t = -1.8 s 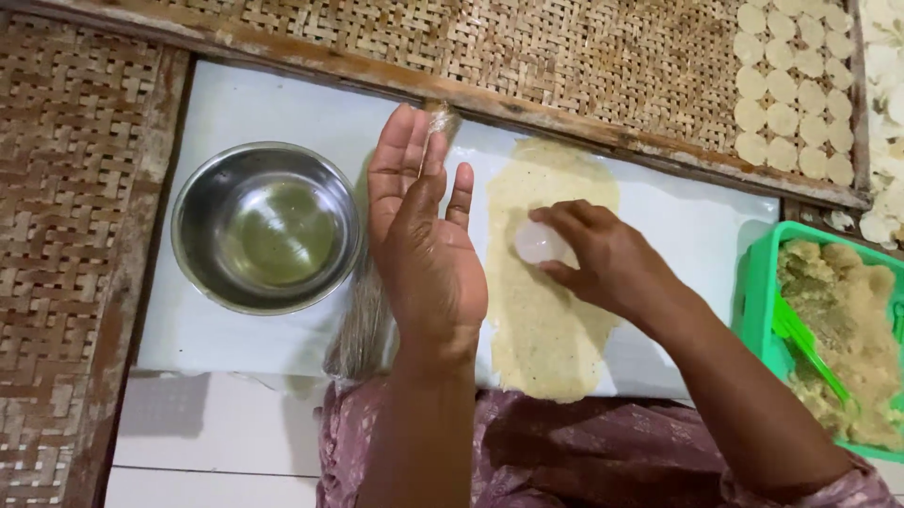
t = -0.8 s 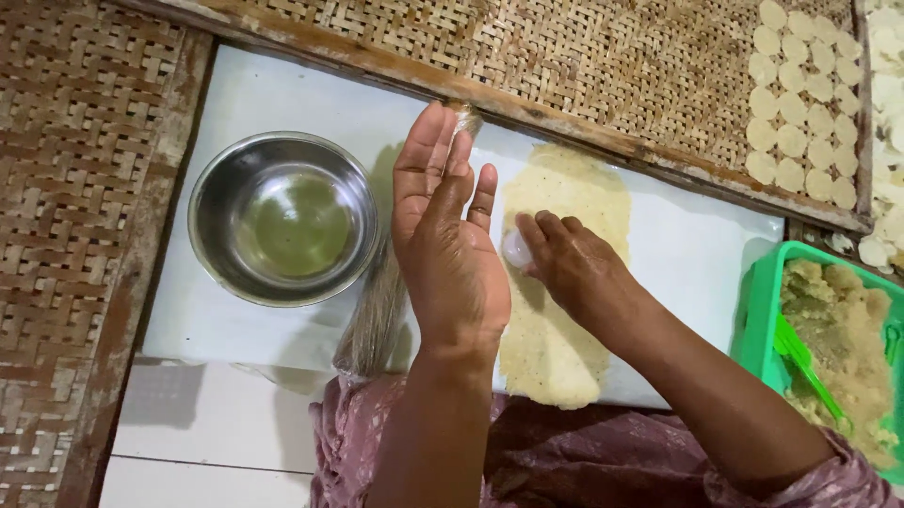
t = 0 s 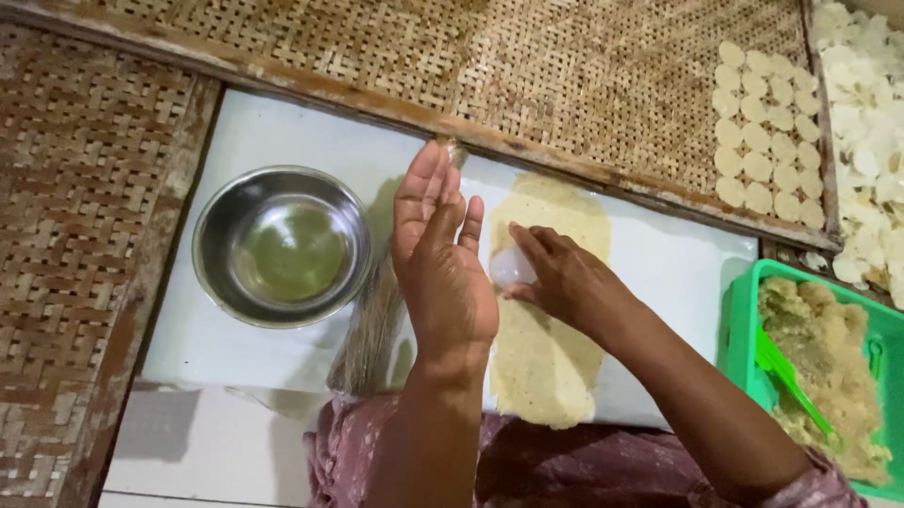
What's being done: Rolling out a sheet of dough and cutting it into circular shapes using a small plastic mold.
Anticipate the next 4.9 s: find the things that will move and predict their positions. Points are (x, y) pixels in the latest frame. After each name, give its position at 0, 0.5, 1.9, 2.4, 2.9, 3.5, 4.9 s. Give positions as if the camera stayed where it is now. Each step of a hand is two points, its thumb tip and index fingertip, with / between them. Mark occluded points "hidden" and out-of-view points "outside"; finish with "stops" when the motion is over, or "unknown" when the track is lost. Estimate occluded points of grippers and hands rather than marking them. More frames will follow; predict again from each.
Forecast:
small translucent white plastic mold: (510, 268) (511, 268) (549, 274) (536, 270) (540, 266) (540, 269) (613, 269)
left hand: (454, 203)/(433, 153) (458, 201)/(434, 148) (454, 193)/(426, 143) (450, 190)/(424, 141) (448, 188)/(424, 139) (455, 184)/(426, 136) (474, 184)/(439, 141)
right hand: (512, 297)/(514, 226) (527, 291)/(499, 255) (558, 300)/(548, 249) (547, 296)/(540, 245) (532, 289)/(561, 250) (558, 289)/(534, 248) (618, 294)/(626, 248)

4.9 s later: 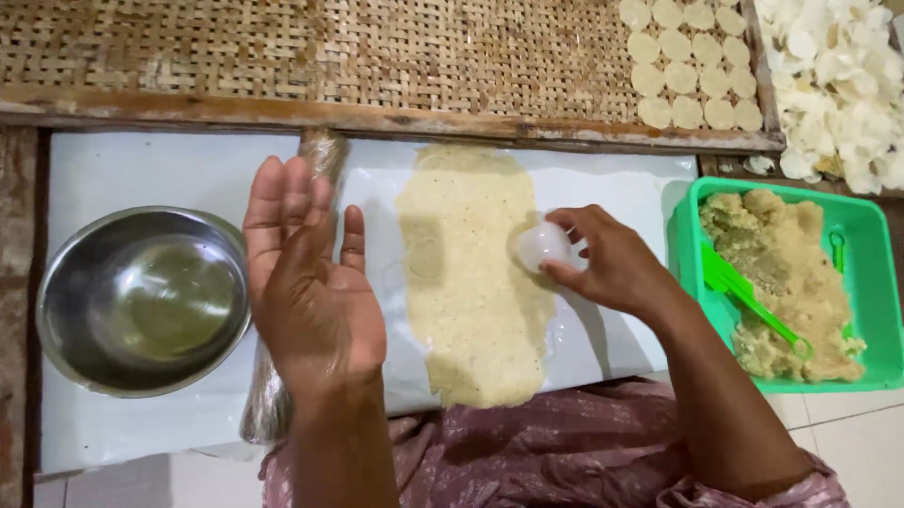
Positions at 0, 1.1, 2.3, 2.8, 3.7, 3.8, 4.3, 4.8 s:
small translucent white plastic mold: (542, 247) (510, 250) (504, 253) (497, 256) (507, 245) (521, 243) (617, 223) (451, 305)
left hand: (311, 215)/(272, 166) (333, 204)/(291, 165) (332, 203)/(287, 163) (357, 239)/(322, 180) (381, 220)/(352, 175) (376, 225)/(342, 183) (311, 230)/(265, 181) (287, 231)/(249, 178)
right hand: (551, 273)/(552, 221) (521, 271)/(508, 226) (537, 272)/(496, 230) (514, 277)/(510, 258) (501, 266)/(514, 219) (524, 265)/(518, 219) (623, 244)/(617, 202) (461, 334)/(441, 276)

